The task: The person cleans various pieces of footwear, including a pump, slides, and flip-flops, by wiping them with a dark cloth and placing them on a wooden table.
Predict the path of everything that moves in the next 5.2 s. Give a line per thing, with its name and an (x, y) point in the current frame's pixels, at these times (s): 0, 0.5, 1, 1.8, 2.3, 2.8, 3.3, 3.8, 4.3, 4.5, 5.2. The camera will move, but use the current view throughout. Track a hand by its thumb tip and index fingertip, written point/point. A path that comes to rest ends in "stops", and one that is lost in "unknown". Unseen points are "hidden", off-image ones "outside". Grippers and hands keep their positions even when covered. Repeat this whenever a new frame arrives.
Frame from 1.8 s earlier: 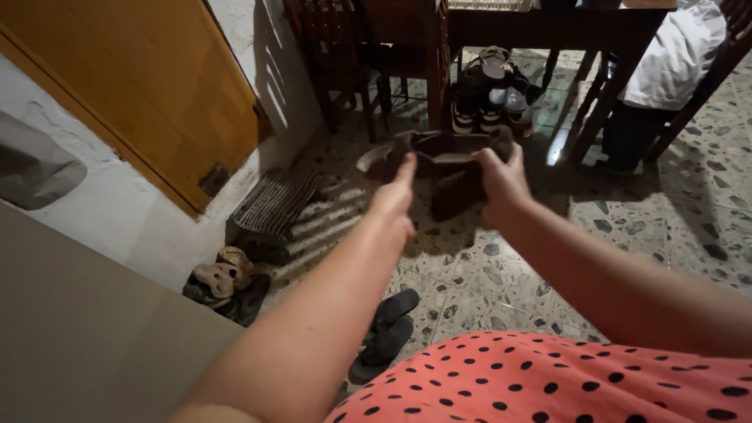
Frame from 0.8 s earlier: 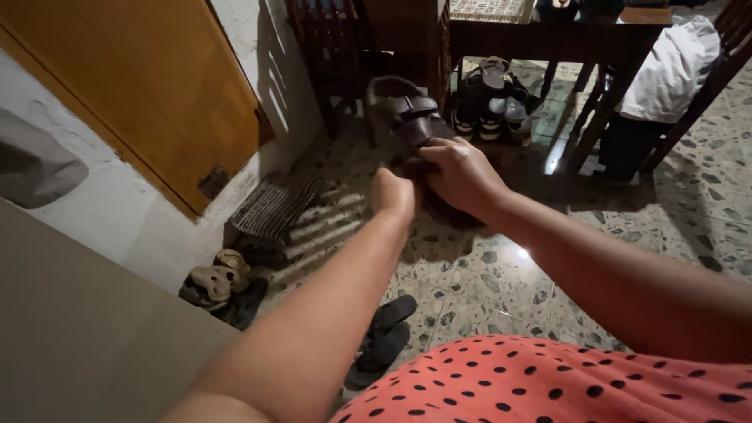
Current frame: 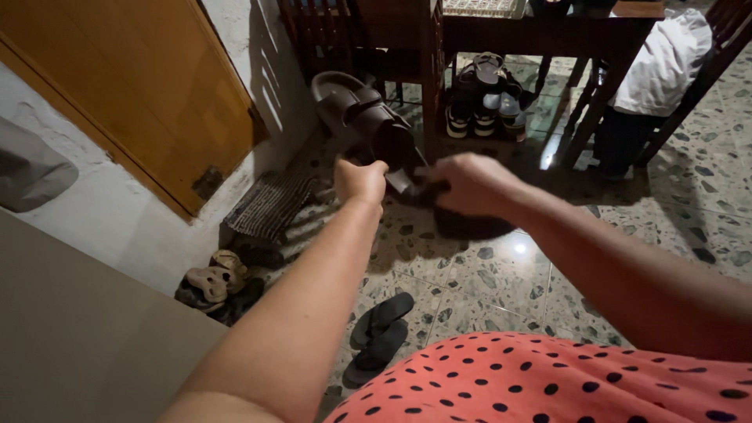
brown buckled slide sandal: (374, 134) (379, 124) (441, 142) (476, 152) (514, 125) (525, 64) (572, 58) (602, 53) (644, 53) (653, 46) outside
dark brown cloth: (464, 211) (464, 212) (490, 175) (502, 190) (528, 189) (541, 131) (630, 30) (658, 38) (699, 57) (715, 55) (737, 1)
left hand: (384, 167)/(359, 161) (374, 162)/(365, 150) (434, 172)/(441, 177) (474, 177)/(468, 170) (512, 167)/(511, 163) (508, 105)/(509, 92) (551, 86)/(561, 65) (563, 75)/(574, 56) (596, 79)/(606, 68) (603, 74)/(622, 55) (646, 8)/(657, 2)
right hand: (442, 202)/(422, 194) (444, 201)/(414, 195) (494, 146)/(482, 143) (498, 180)/(501, 150) (537, 150)/(537, 146) (537, 116)/(522, 103) (615, 9)/(620, 2) (647, 46)/(619, 27) (711, 34)/(685, 24) (732, 25)/(713, 29) outside

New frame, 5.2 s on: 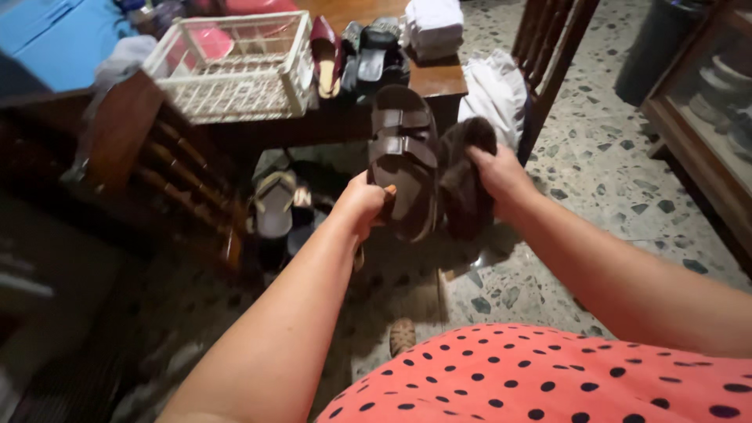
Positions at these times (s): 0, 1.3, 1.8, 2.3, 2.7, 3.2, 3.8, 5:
brown buckled slide sandal: (403, 162) (349, 28) (345, 34) (359, 56) (359, 56) (359, 56) hidden hidden
dark brown cloth: (466, 179) (475, 142) (471, 140) (464, 139) (463, 136) (359, 218) outside outside
left hand: (391, 187)/(399, 176) (344, 49)/(339, 39) (345, 48)/(325, 35) (474, 109)/(475, 84) (480, 153)/(461, 128) (402, 238)/(353, 209) outside unknown
right hand: (468, 146)/(457, 147) (472, 115)/(471, 119) (484, 112)/(474, 116) (482, 100)/(454, 105) (472, 116)/(447, 122) (371, 197)/(344, 214) outside outside

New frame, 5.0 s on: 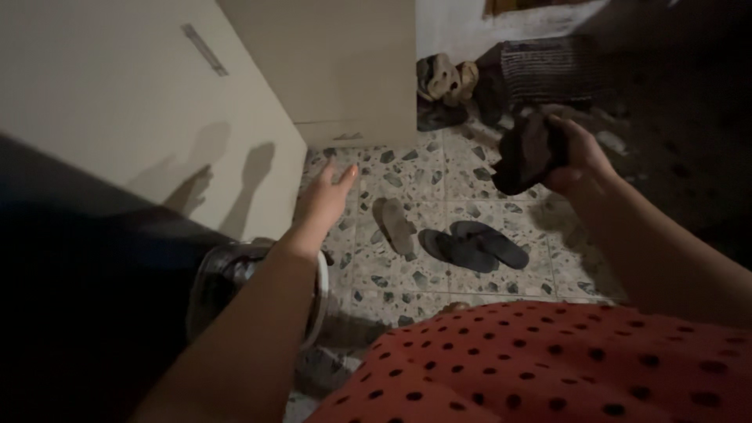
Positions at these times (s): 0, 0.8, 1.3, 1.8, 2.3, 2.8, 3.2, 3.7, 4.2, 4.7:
dark brown cloth: (529, 150) (551, 188) (516, 217) (499, 244) (471, 249) (498, 211) (526, 181) (629, 162) (651, 168) outside
black flip-flop: (457, 250) (457, 250) (457, 250) (457, 250) (438, 233) (455, 204) (487, 165) (569, 147) (619, 161) (626, 137)
black flip-flop: (490, 243) (490, 243) (490, 243) (490, 243) (490, 243) (492, 185) (525, 149) (643, 105) (711, 158) (659, 161)
left hand: (357, 167)/(329, 155) (459, 145)/(444, 135) (473, 183)/(461, 180) (461, 218)/(451, 219) (450, 231)/(457, 240) (464, 198)/(456, 196) (507, 157)/(497, 161) (631, 105)/(581, 113) (694, 136)/(618, 110) (676, 124)/(635, 93)
right hand: (554, 119)/(530, 118) (567, 167)/(551, 170) (509, 209)/(504, 206) (487, 238)/(491, 228) (473, 247)/(475, 239) (495, 201)/(494, 200) (525, 168)/(529, 163) (617, 150)/(614, 151) (649, 192)/(656, 163) outside

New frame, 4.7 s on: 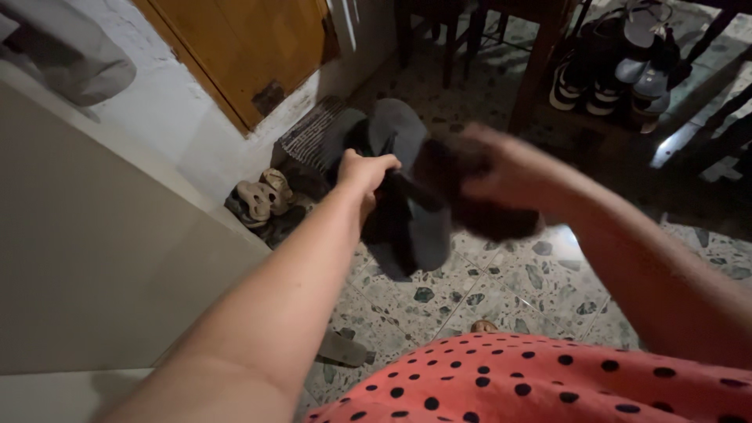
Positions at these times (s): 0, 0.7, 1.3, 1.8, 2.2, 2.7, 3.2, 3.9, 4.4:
dark brown cloth: (470, 194) (495, 188) (492, 163) (415, 106) (470, 63) (445, 95) (464, 161) (506, 165) (573, 116)
black flip-flop: (371, 202) (385, 198) (384, 202) (395, 220) (382, 206) (377, 210) (371, 152) (430, 84) (513, 47)
black flip-flop: (414, 186) (433, 187) (436, 194) (446, 212) (437, 200) (427, 205) (417, 139) (489, 99) (587, 57)
left hand: (397, 163)/(364, 156) (414, 145)/(392, 129) (418, 154)/(401, 137) (447, 155)/(438, 138) (425, 161)/(405, 131) (423, 155)/(406, 133) (403, 89)/(380, 75) (477, 55)/(434, 47) (568, 36)/(535, 30)
right hand: (460, 192)/(447, 151) (479, 180)/(465, 169) (491, 152)/(476, 114) (442, 125)/(394, 120) (499, 85)/(465, 46) (474, 101)/(427, 83) (456, 164)/(436, 134) (505, 177)/(493, 152) (562, 144)/(578, 87)

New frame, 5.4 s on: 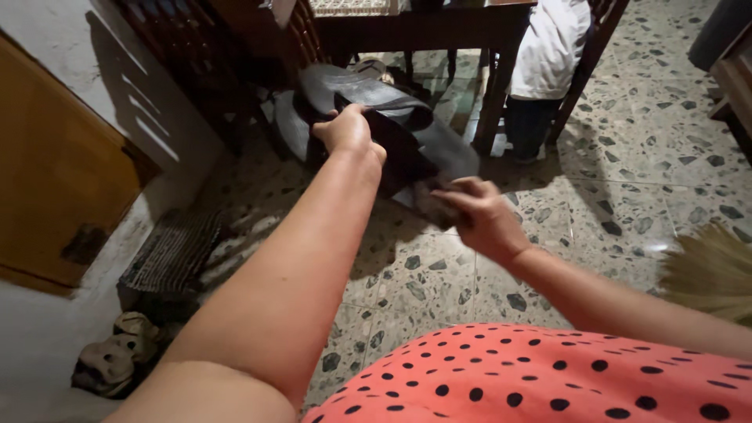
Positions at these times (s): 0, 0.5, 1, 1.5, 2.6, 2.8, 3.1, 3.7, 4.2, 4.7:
dark brown cloth: (437, 204) (471, 115) (546, 83) outside outside outside (504, 1) (479, 29) (463, 25) (464, 31)
black flip-flop: (323, 143) (384, 87) (443, 61) (434, 52) outside outside outside (371, 34) (372, 27) (368, 41)
black flip-flop: (394, 123) (460, 73) (501, 26) (476, 36) outside outside outside (392, 5) outside (388, 4)
left hand: (362, 107)/(332, 114) (411, 60)/(384, 58) (449, 28)/(437, 23) (489, 55)/(485, 53) outside outside (387, 10)/(381, 9) (391, 41)/(384, 44) (392, 31)/(366, 28) (394, 34)/(362, 26)
right hand: (451, 213)/(437, 198) (471, 129)/(457, 92) (542, 86)/(546, 52) outside outside outside (507, 10)/outside (482, 27)/(473, 13) (461, 23)/(456, 10) (463, 28)/(458, 16)

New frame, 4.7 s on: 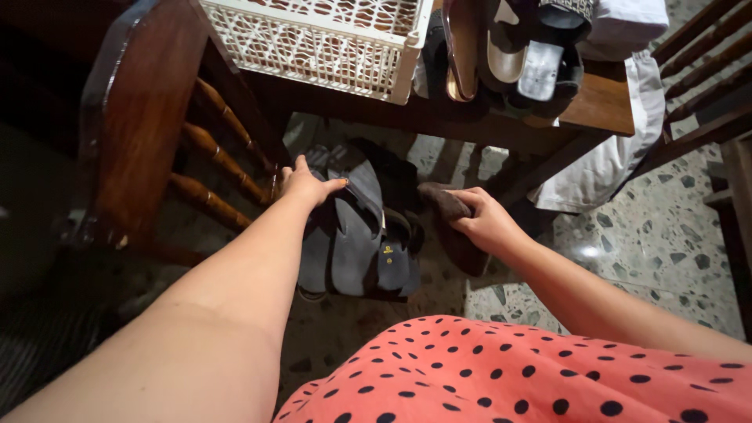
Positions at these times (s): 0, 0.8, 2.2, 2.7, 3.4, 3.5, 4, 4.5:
dark brown cloth: (454, 226) (395, 222) outside hidden hidden outside outside outside
left hand: (345, 184)/(296, 153) (307, 256)/(255, 241) unknown
right hand: (453, 223)/(446, 197) (413, 191)/(379, 199) outside unknown

